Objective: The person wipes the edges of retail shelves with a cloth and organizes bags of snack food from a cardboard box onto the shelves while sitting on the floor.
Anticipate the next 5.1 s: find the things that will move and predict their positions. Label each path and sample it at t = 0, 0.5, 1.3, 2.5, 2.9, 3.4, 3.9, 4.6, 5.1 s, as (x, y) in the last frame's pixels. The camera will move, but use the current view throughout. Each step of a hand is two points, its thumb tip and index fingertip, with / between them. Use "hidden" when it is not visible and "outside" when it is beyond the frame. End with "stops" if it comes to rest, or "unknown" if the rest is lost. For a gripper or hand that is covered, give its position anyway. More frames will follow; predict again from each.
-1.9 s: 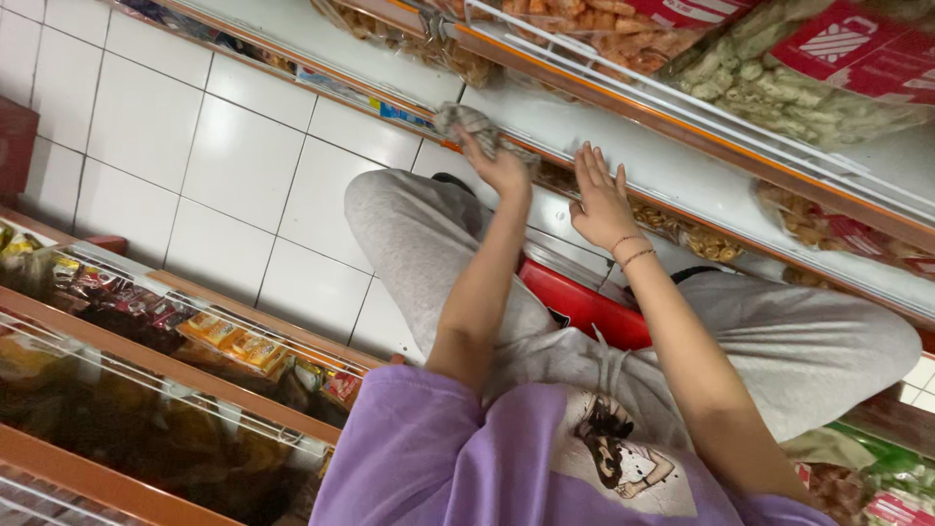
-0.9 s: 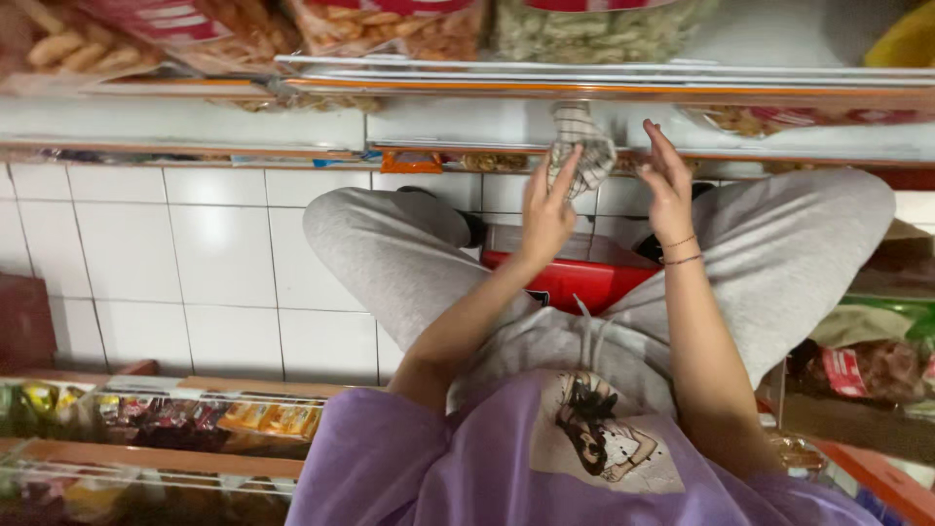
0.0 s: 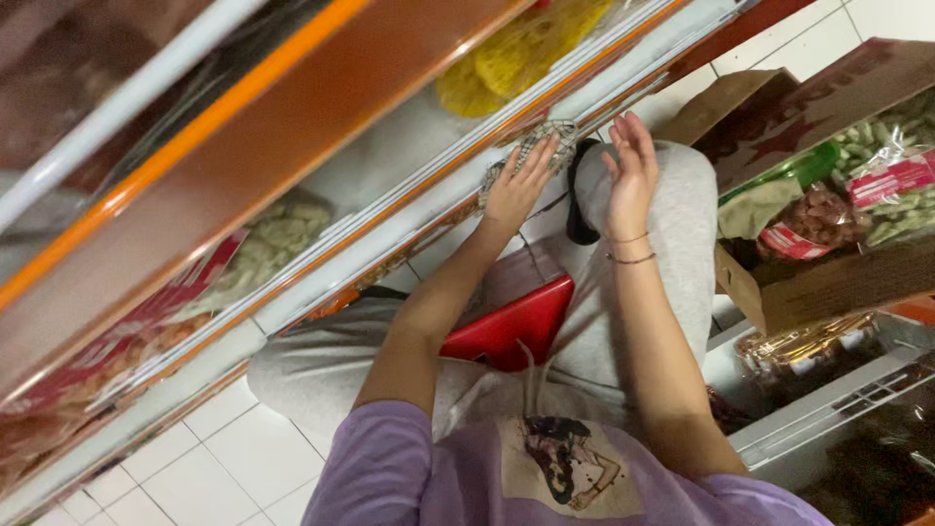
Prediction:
checkered cloth: (532, 155) (683, 66) (762, 19) (672, 62) (590, 118) (441, 208) (442, 211) (372, 256) (311, 298)
left hand: (544, 176)/(557, 149) (676, 98)/(689, 67) (717, 74)/outside (655, 101)/(665, 45) (585, 145)/(597, 129) (439, 236)/(446, 199) (450, 223)/(442, 193) (389, 262)/(376, 240) (326, 296)/(316, 279)
right hand: (629, 144)/(632, 116) (791, 95)/(794, 62) (729, 84)/(735, 58) (745, 70)/(752, 44) (709, 58)/(714, 27) (511, 183)/(501, 157) (490, 218)/(477, 174) (424, 265)/(404, 230) (384, 299)/(347, 274)

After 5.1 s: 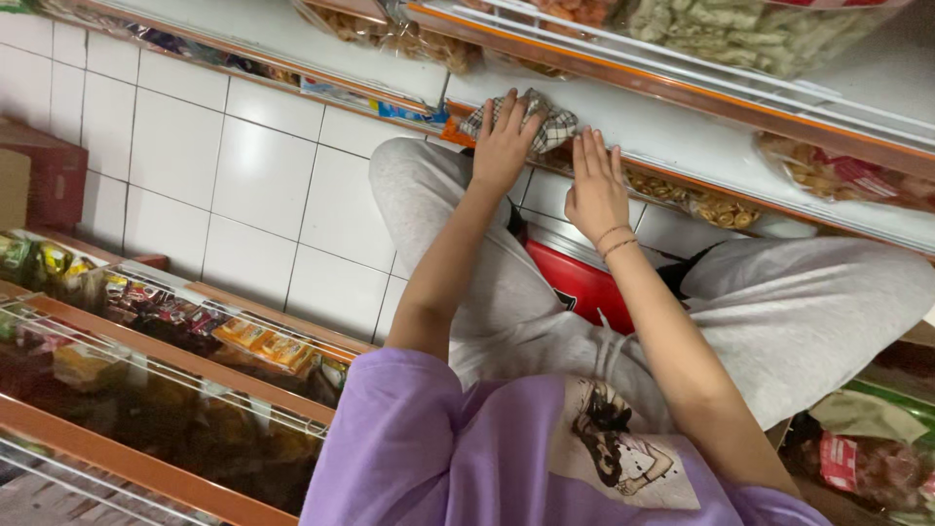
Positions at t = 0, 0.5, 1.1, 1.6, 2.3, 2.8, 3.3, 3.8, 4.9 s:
checkered cloth: (529, 123) (461, 104) (624, 166) outside (842, 486) (841, 483) (896, 516) (841, 498) (841, 498)
olive green cloth: (874, 421) (874, 421) (874, 421) (874, 421) (874, 421) (874, 421) (874, 421) (869, 423) (850, 410)
left hand: (527, 134)/(540, 111) (459, 135)/(457, 91) (613, 190)/(603, 153) (923, 473)/(921, 426) (856, 406)/(839, 390) (879, 420)/(856, 406) (872, 407)/(851, 395) (891, 425)/(874, 402) (896, 415)/(889, 404)
right hand: (578, 189)/(580, 137) (548, 195)/(547, 140) (637, 185)/(641, 156) outside (828, 476)/(843, 499) (827, 475)/(840, 495) (858, 457)/outside (904, 446)/(914, 455) outside

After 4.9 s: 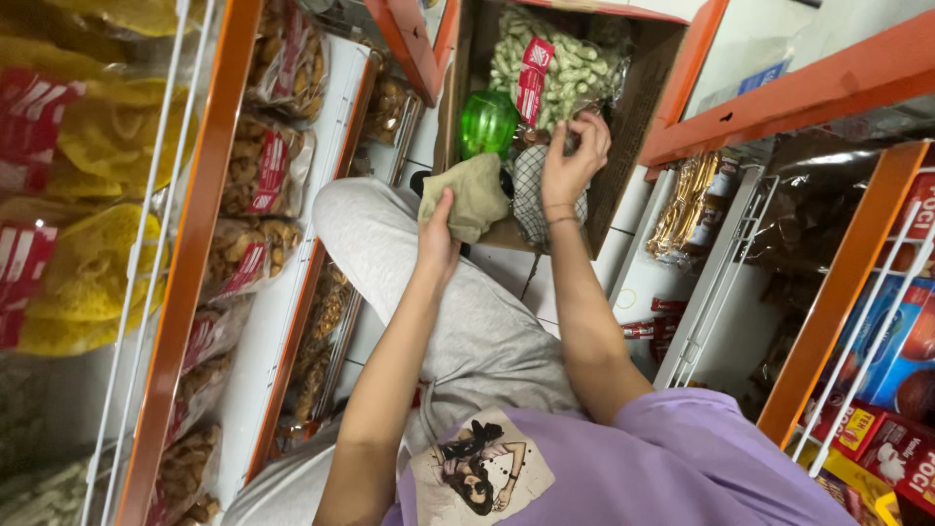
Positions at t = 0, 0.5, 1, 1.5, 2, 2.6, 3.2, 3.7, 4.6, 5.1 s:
olive green cloth: (467, 196) (396, 229) (308, 394) outside (172, 493) (153, 517) (331, 458) (351, 477) outside (138, 470)
large bag of green snack sticks: (552, 79) (506, 189) (330, 382) (249, 466) (291, 499) (280, 487) (247, 429) (282, 396) (241, 489) (246, 490)
left hand: (446, 191)/(449, 178) (363, 240)/(377, 204) (331, 388)/(332, 345) outside (250, 514)/outside outside outside/(363, 474) (310, 494)/(293, 448) outside (197, 508)/(128, 498)
right hand: (562, 126)/(570, 128) (588, 189)/(604, 187) (411, 442)/(327, 316) (284, 426)/(246, 388) (282, 446)/(250, 417) (268, 443)/(239, 430) (244, 368)/(181, 359) (288, 328)/(231, 305) (254, 477)/(221, 419) (274, 467)/(239, 426)

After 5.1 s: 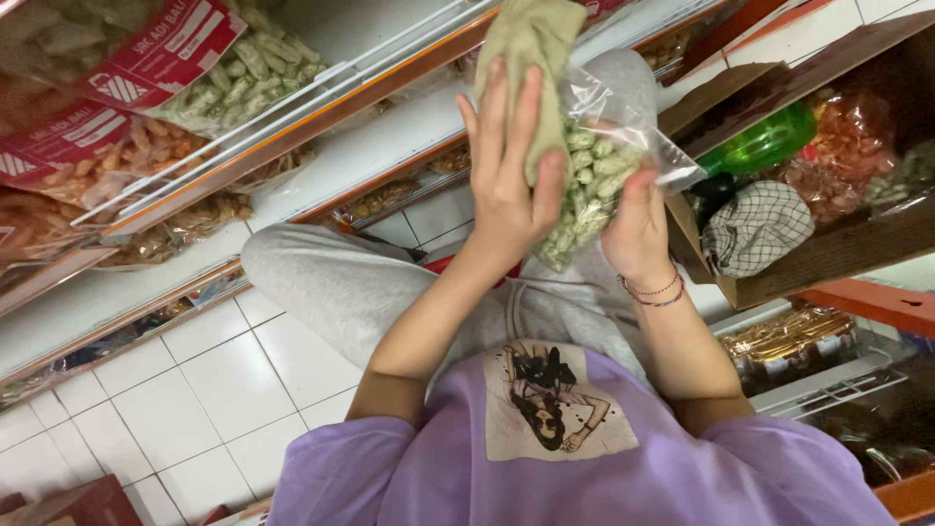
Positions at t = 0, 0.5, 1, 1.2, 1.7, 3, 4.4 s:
checkered cloth: (757, 228) (757, 228) (757, 228) (757, 228) (766, 245) (756, 274) (656, 263)
olive green cloth: (529, 73) (643, 177) (673, 264) (747, 181) (720, 186) hidden hidden
large bag of green snack sticks: (596, 168) (652, 115) (870, 235) outside (876, 336) (826, 166) (685, 133)
left hand: (552, 144)/(530, 80) (605, 267)/(658, 241) (639, 292)/(673, 274) (730, 236)/(761, 208) (728, 268)/(748, 272) (718, 305)/(785, 246) (655, 284)/(698, 244)
right hand: (650, 168)/(599, 124) (754, 116)/(690, 90) outside outside outside (919, 235)/(859, 170) (701, 177)/(667, 134)

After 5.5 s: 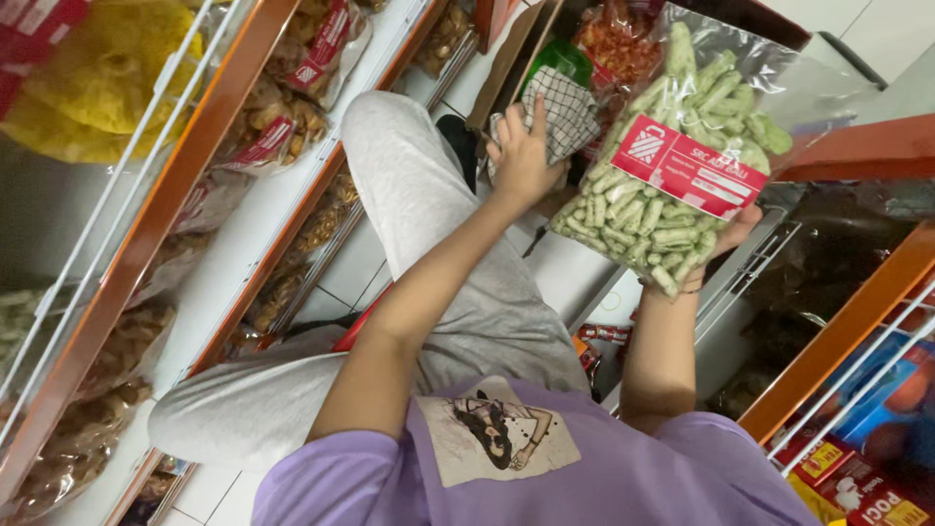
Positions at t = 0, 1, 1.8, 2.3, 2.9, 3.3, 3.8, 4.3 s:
large bag of green snack sticks: (684, 161) (328, 169) (81, 139) (54, 117) (61, 145) (53, 145) (58, 168) (58, 168)
left hand: (572, 168)/(544, 96) (257, 310)/(154, 290) (8, 300)/outside outside (6, 272)/outside (46, 270)/outside (163, 228)/(96, 211) (535, 171)/(550, 135)
right hand: (752, 194)/(717, 148) (319, 229)/(314, 175) (67, 179)/(38, 159) (45, 162)/(5, 107) (38, 172)/(25, 144) (44, 175)/(1, 155) (183, 161)/(164, 142) (573, 118)/(581, 99)

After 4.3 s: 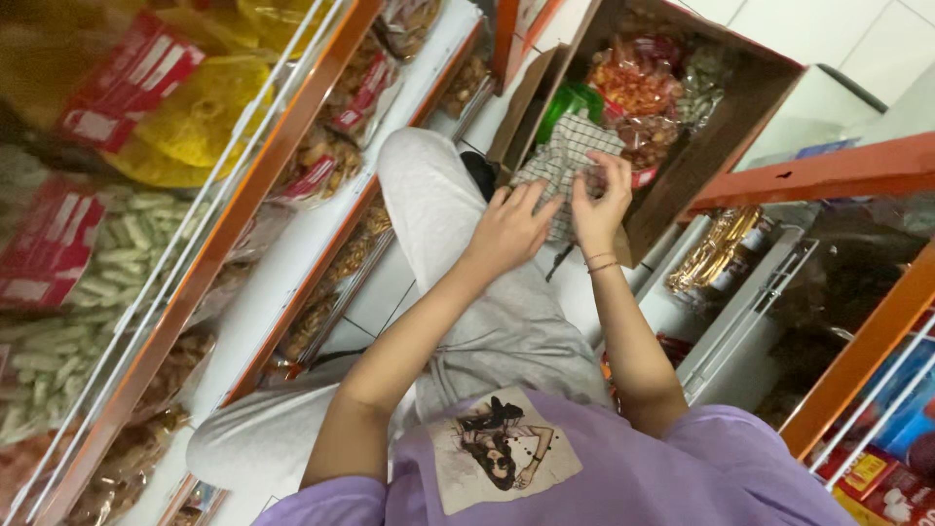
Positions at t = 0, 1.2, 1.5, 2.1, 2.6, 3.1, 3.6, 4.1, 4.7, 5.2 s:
open cardboard box: (643, 117) (640, 116) (647, 123) (559, 191) (471, 287) (497, 247) (443, 210) (416, 220) (396, 218) (367, 260)
left hand: (545, 227)/(559, 194) (541, 113)/(526, 125) (555, 93)/(537, 100) (390, 195)/(364, 208) (204, 383)/(209, 376) (291, 355)/(271, 362) (296, 303)/(280, 313) (263, 307)/(249, 321) (310, 393)/(324, 415) (241, 431)/(252, 447)
right hand: (581, 175)/(588, 158) (698, 168)/(686, 188) (721, 174)/(715, 196) (690, 231)/(673, 227) (560, 320)/(541, 306) (593, 336)/(595, 349) (544, 283)/(568, 303) (386, 114)/(373, 75) (398, 91)/(396, 81) (411, 173)/(408, 162)

